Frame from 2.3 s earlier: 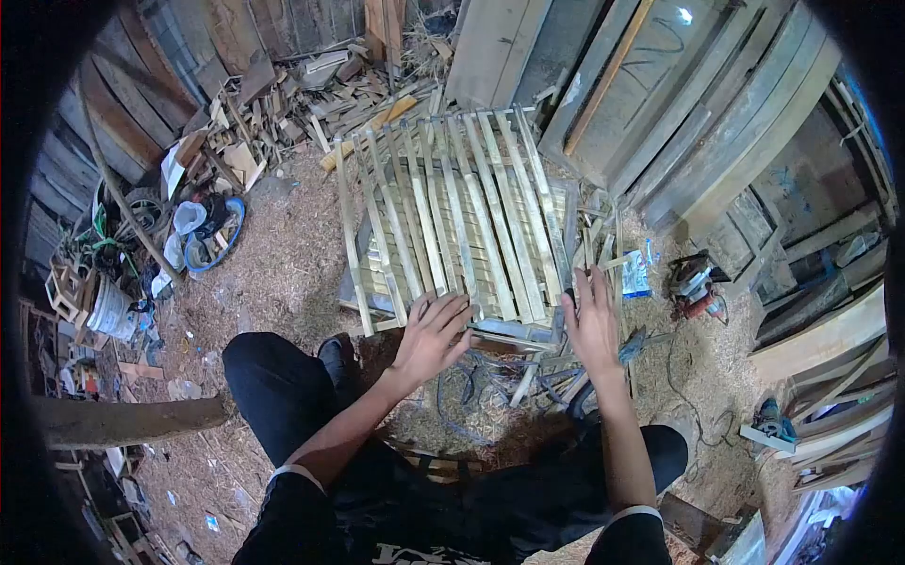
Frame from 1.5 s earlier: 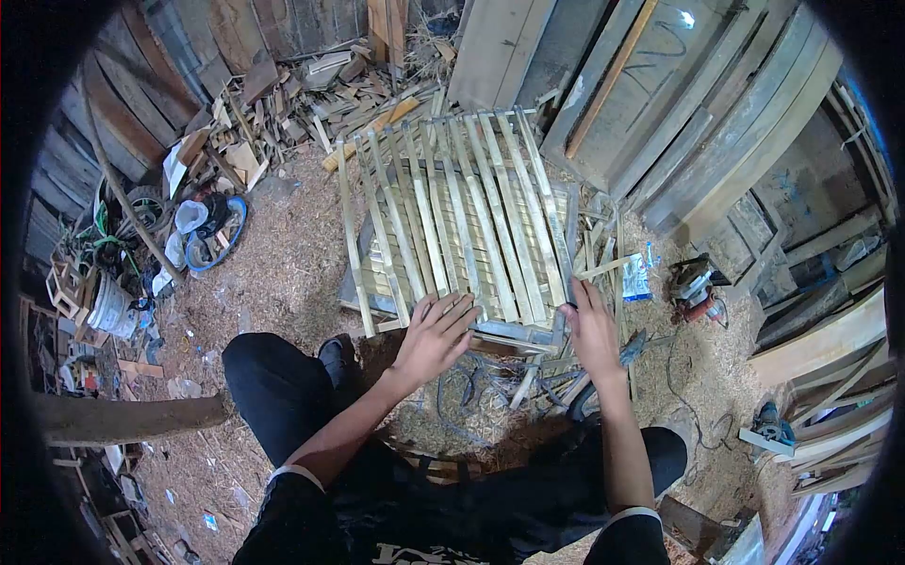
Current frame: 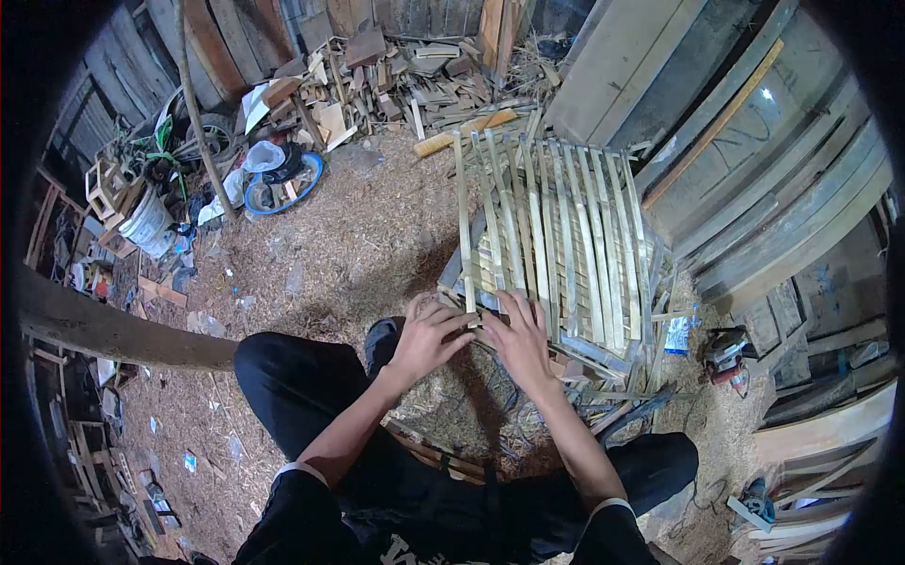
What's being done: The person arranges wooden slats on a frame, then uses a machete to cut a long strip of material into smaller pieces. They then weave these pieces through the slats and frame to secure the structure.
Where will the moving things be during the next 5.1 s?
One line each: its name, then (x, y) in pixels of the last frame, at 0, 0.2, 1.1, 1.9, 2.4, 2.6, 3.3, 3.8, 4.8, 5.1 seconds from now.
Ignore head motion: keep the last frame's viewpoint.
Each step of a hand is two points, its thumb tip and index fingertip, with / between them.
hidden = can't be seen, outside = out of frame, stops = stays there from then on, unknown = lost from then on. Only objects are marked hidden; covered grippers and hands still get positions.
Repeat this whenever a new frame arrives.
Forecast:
right hand: (489, 329)/(488, 315) (492, 328)/(487, 315) (493, 330)/(486, 317) (488, 331)/(485, 315) (481, 333)/(477, 316) (481, 336)/(475, 316) (495, 338)/(500, 319) (495, 338)/(498, 321) (482, 346)/(479, 322) (480, 346)/(475, 322)

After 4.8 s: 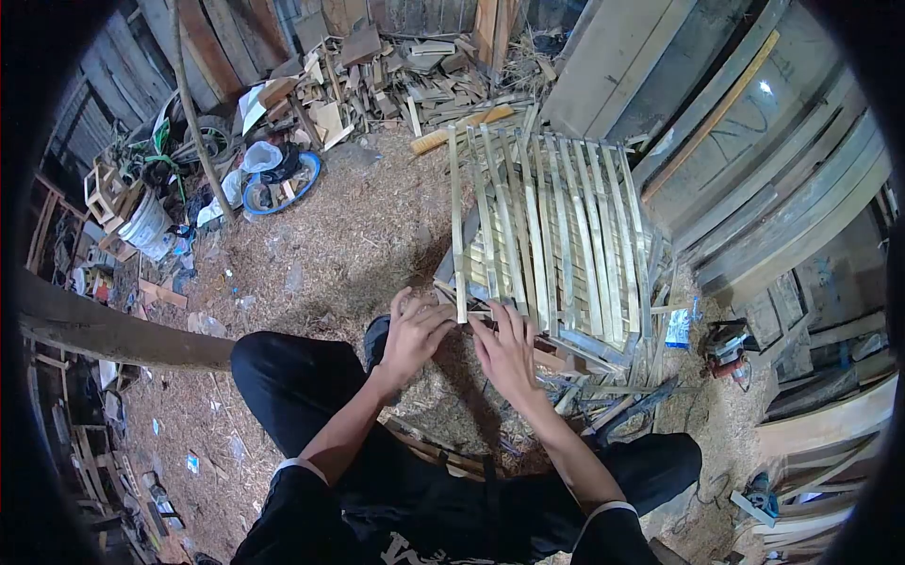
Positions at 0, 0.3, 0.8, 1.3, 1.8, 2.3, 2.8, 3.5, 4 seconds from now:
long grey-blue plastic strip: hidden hidden hidden hidden hidden hidden hidden (545, 383) (503, 389)
left hand: (450, 326)/(454, 310) (449, 324)/(453, 312) (450, 323)/(453, 310) (451, 322)/(453, 309) (452, 325)/(453, 309) (451, 325)/(454, 312) (464, 339)/(475, 326) (515, 399)/(540, 383) (489, 389)/(506, 368)
right hand: (479, 340)/(476, 315) (477, 340)/(472, 315) (476, 342)/(472, 316) (475, 344)/(473, 316) (475, 343)/(475, 316) (476, 344)/(473, 316) (496, 342)/(495, 315) (547, 410)/(555, 388) (512, 410)/(518, 385)

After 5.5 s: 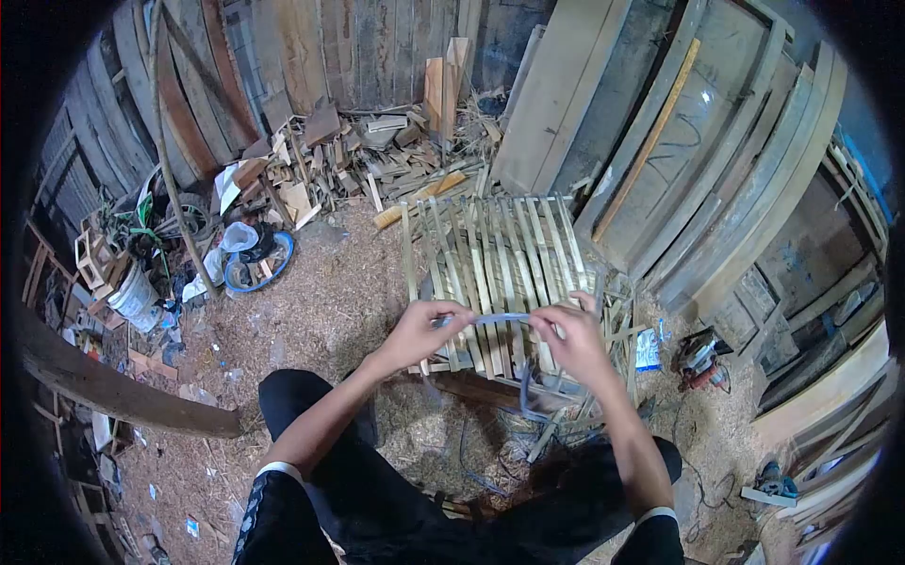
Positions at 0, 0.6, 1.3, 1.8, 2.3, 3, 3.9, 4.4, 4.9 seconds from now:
long grey-blue plastic strip: (502, 318) (500, 346) (516, 315) (505, 314) (471, 339) (497, 340) (489, 350) stops
left hand: (468, 319)/(472, 318) (485, 340)/(490, 335) (451, 300)/(453, 287) (450, 289)/(437, 266) (468, 317)/(462, 290) (494, 348)/(493, 337) (488, 341)/(487, 337) stops
right hand: (533, 322)/(537, 325) (506, 355)/(508, 335) (539, 317)/(532, 312) (507, 322)/(498, 327) (473, 360)/(471, 355) (500, 335)/(500, 329) stops

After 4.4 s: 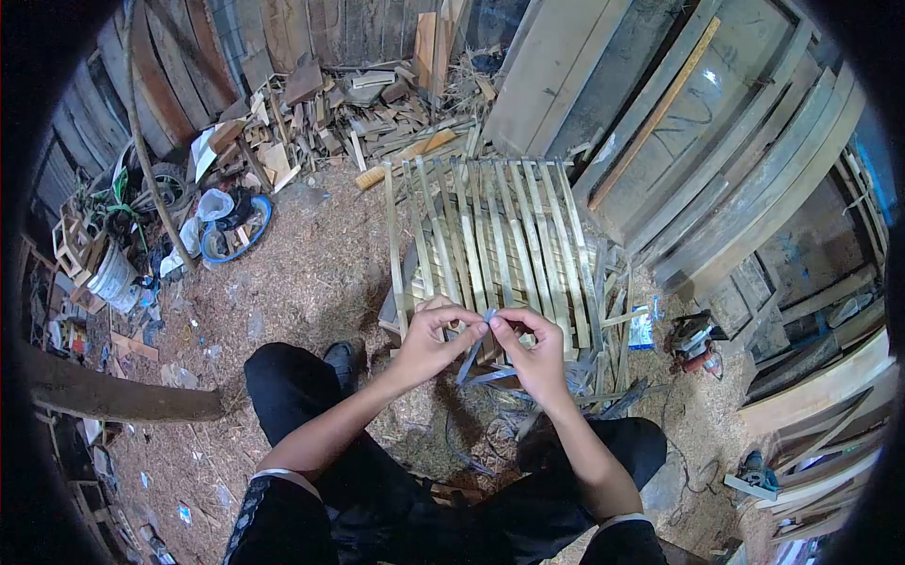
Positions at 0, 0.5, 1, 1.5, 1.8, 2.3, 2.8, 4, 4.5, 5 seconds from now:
long grey-blue plastic strip: (478, 342) (479, 336) (481, 337) (480, 338) (475, 317) (469, 315) (453, 304) (491, 317) (480, 306) (455, 304)
left hand: (482, 331)/(479, 325) (480, 330)/(479, 322) (479, 328)/(478, 321) (472, 318)/(472, 314) (447, 286)/(450, 285) (448, 290)/(453, 288) (442, 280)/(452, 286) (479, 320)/(480, 294) (477, 310)/(483, 304) (426, 278)/(435, 282)
right hand: (494, 323)/(493, 317) (494, 323)/(493, 316) (494, 322)/(492, 315) (500, 321)/(499, 314) (517, 310)/(513, 305) (486, 340)/(488, 329) (492, 334)/(495, 330) (476, 339)/(478, 337) (470, 346)/(468, 347) (518, 332)/(515, 339)

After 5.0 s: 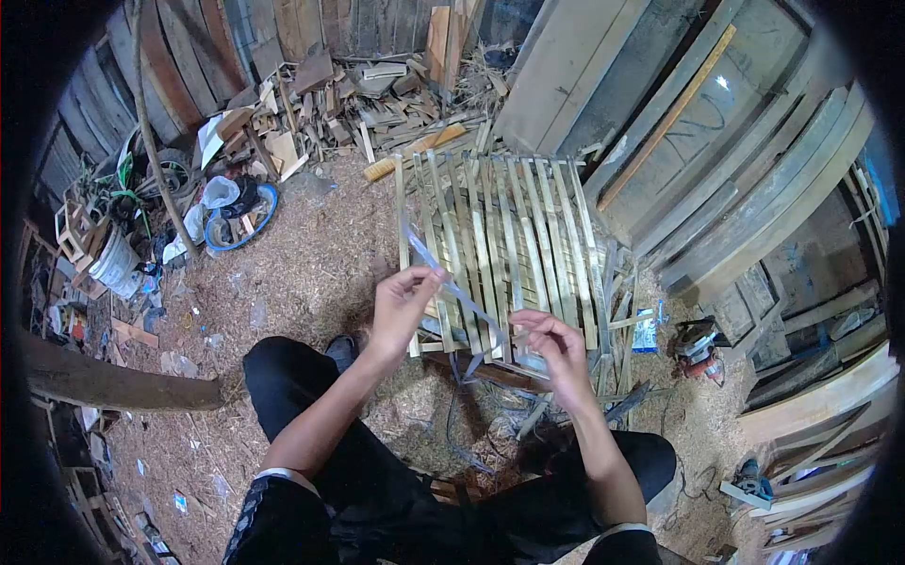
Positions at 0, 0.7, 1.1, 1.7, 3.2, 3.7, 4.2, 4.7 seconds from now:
long grey-blue plastic strip: (467, 301) (487, 339) (471, 301) (500, 310) (523, 319) (503, 326) (557, 352) (641, 411)
left hand: (438, 273)/(446, 278) (482, 343)/(499, 321) (391, 259)/(394, 244) (480, 310)/(491, 295) (460, 321)/(463, 319) (468, 319)/(468, 306) (526, 334)/(525, 353) (626, 401)/(622, 401)
right hand: (529, 332)/(526, 339) (521, 335)/(517, 335) (586, 347)/(593, 351) (495, 330)/(513, 299) (605, 343)/(608, 336) (535, 350)/(529, 351) (581, 370)/(568, 367) (651, 430)/(647, 423)

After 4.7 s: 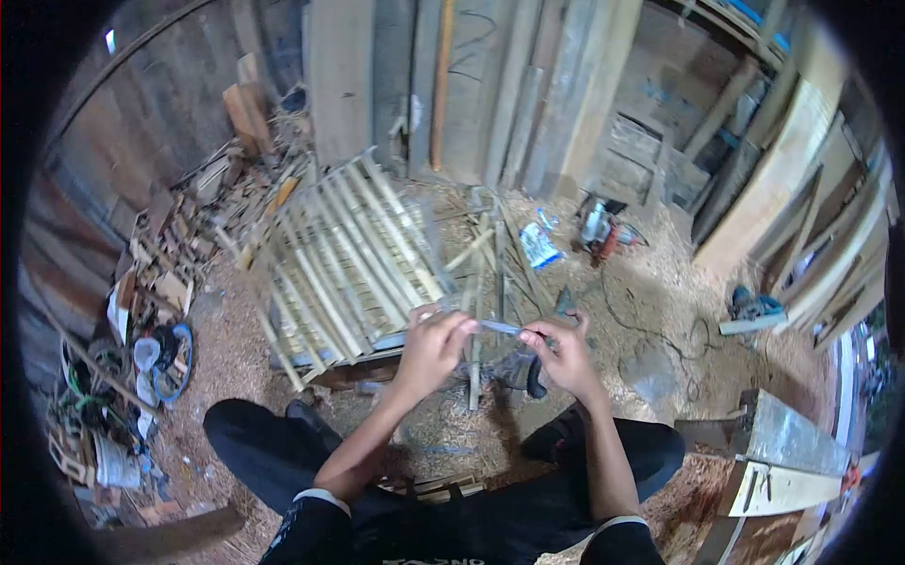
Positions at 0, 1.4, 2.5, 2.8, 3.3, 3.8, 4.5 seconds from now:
machete with black handle: (546, 353) (556, 316) (406, 246) (384, 258) (373, 293) (367, 296) (351, 290)
long grey-blue plastic strip: (499, 328) (519, 318) (254, 311) (273, 303) (295, 289) (320, 308) (357, 308)
left hand: (471, 328)/(474, 329) (521, 330)/(520, 333) (227, 298)/(239, 305) (259, 288)/(269, 296) (276, 273)/(289, 277) (298, 286)/(314, 293) (356, 323)/(362, 321)
right hand: (523, 339)/(521, 335) (536, 351)/(563, 341) (470, 301)/(468, 262) (426, 349)/(450, 267) (448, 343)/(456, 310) (440, 343)/(439, 315) (422, 334)/(420, 298)

